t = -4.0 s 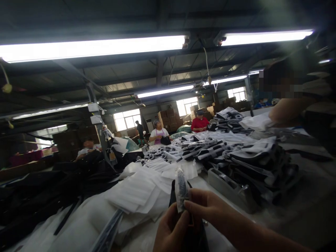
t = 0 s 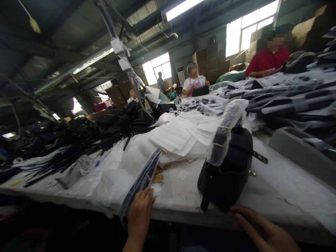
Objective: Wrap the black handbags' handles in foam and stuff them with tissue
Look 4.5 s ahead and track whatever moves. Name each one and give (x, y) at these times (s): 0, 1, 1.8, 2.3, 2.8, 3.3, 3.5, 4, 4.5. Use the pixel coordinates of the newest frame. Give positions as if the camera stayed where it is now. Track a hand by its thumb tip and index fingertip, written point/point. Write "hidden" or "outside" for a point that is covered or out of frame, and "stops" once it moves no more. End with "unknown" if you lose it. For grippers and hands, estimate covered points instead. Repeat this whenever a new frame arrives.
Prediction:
small translucent wrapping sleeve: (153, 190) (191, 223) (220, 232) (194, 214) (210, 228) (200, 229) (195, 229) (186, 231) (190, 230)
left hand: (153, 197)/(154, 190) (184, 228)/(193, 224) (213, 228)/(205, 205) (190, 204)/(182, 191) (201, 222)/(197, 205) (200, 226)/(198, 224) (196, 232)/(191, 231) (186, 234)/(183, 234) (189, 232)/(188, 230)
right hand: (236, 217)/(229, 211) (198, 204)/(183, 208) (197, 231)/(194, 224) (222, 222)/(203, 221) (224, 226)/(221, 228) (209, 204)/(204, 203) (202, 198)/(206, 212) (199, 199)/(199, 203) (199, 199)/(204, 214)

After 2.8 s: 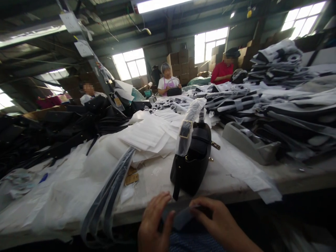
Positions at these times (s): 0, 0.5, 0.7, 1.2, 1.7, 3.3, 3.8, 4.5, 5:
black handbag with wrapped handle: (192, 155) (193, 156) (192, 155) (190, 158) (189, 158) (196, 150) (195, 150) stops
small translucent wrapping sleeve: (180, 213) (171, 218) (167, 219) (160, 224) (163, 222) (180, 176) (178, 178) (175, 182) (175, 181)
left hand: (172, 211)/(169, 196) (171, 215)/(170, 214) (167, 222)/(164, 223) (159, 228)/(157, 229) (162, 224)/(161, 223) (174, 169)/(174, 168) unknown
right hand: (190, 208)/(188, 211) (179, 193)/(175, 193) (173, 189)/(176, 200) (170, 190)/(171, 194) (170, 190)/(175, 203) (178, 174)/(176, 177) unknown

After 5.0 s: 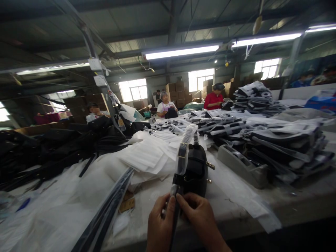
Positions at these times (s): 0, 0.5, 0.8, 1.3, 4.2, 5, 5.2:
black handbag with wrapped handle: (192, 172) (191, 171) (191, 171) (191, 173) hidden hidden (193, 180)
left hand: (174, 198)/(175, 196) (176, 191)/(176, 192) (177, 195)/(175, 192) (174, 208)/(178, 199) unknown
right hand: (176, 194)/(178, 208) (178, 192)/(180, 208) (178, 191)/(179, 207) (177, 193)/(180, 210) (256, 154)/(257, 161) (264, 177)/(265, 186) (225, 202)/(226, 215)

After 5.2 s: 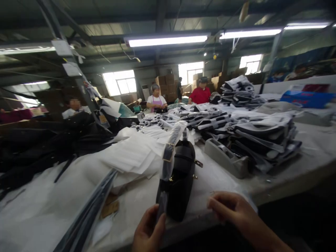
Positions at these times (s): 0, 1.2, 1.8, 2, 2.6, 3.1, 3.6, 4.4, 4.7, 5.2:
black handbag with wrapped handle: (177, 178) (179, 172) (177, 174) (174, 172) (166, 176) (168, 182) (170, 192) (169, 189) (173, 183) (176, 177)
small translucent wrapping sleeve: (162, 206) (164, 208) (166, 212) (163, 211) (162, 220) (166, 215) (178, 206) hidden hidden hidden
left hand: (165, 215)/(161, 207) (161, 212)/(163, 225) (165, 215)/(171, 229) (161, 216)/(167, 230) (160, 218)/(167, 229) (160, 218)/(169, 229) (175, 218)/(184, 225) (159, 222)/(163, 211) (165, 231)/(169, 227) (99, 236)/(103, 224)
right hand: (207, 200)/(209, 211) (166, 209)/(164, 211) (164, 212)/(159, 219) (165, 217)/(164, 232) (161, 211)/(157, 218) (183, 226)/(171, 224) (164, 114)/(162, 130) (168, 120)/(168, 114) (168, 218)/(174, 229) (158, 216)/(160, 229)

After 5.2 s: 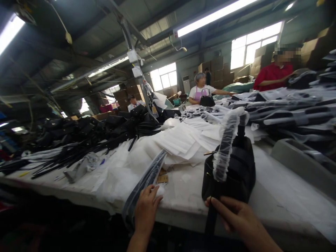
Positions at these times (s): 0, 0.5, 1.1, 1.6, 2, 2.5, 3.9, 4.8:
small translucent wrapping sleeve: (159, 190) (158, 191) (188, 197) (200, 222) (197, 203) (183, 210) (201, 229) (207, 206)
left hand: (158, 193)/(160, 187) (158, 193)/(157, 197) (180, 215)/(187, 207) (178, 212)/(187, 210) (197, 186)/(202, 189) (187, 190)/(182, 185) (207, 201)/(204, 195) (206, 175)/(208, 177)
right hand: (209, 199)/(208, 211) (209, 198)/(212, 215) (206, 202)/(200, 213) (208, 203)/(201, 213) (207, 206)/(201, 213) (207, 208)/(209, 227) (214, 200)/(208, 210) (213, 179)/(214, 195)

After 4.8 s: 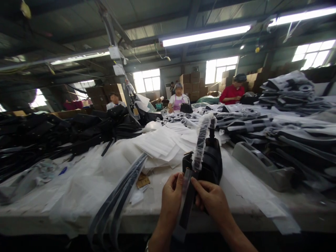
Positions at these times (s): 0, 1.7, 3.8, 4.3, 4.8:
small translucent wrapping sleeve: (185, 204) (183, 214) hidden hidden (191, 188)
left hand: (185, 174)/(187, 177) (167, 224)/(171, 214) unknown
right hand: (190, 178)/(191, 193) (191, 178)/(193, 195) (275, 156)/(275, 155) (291, 164)/(289, 170) (268, 180)/(267, 185)

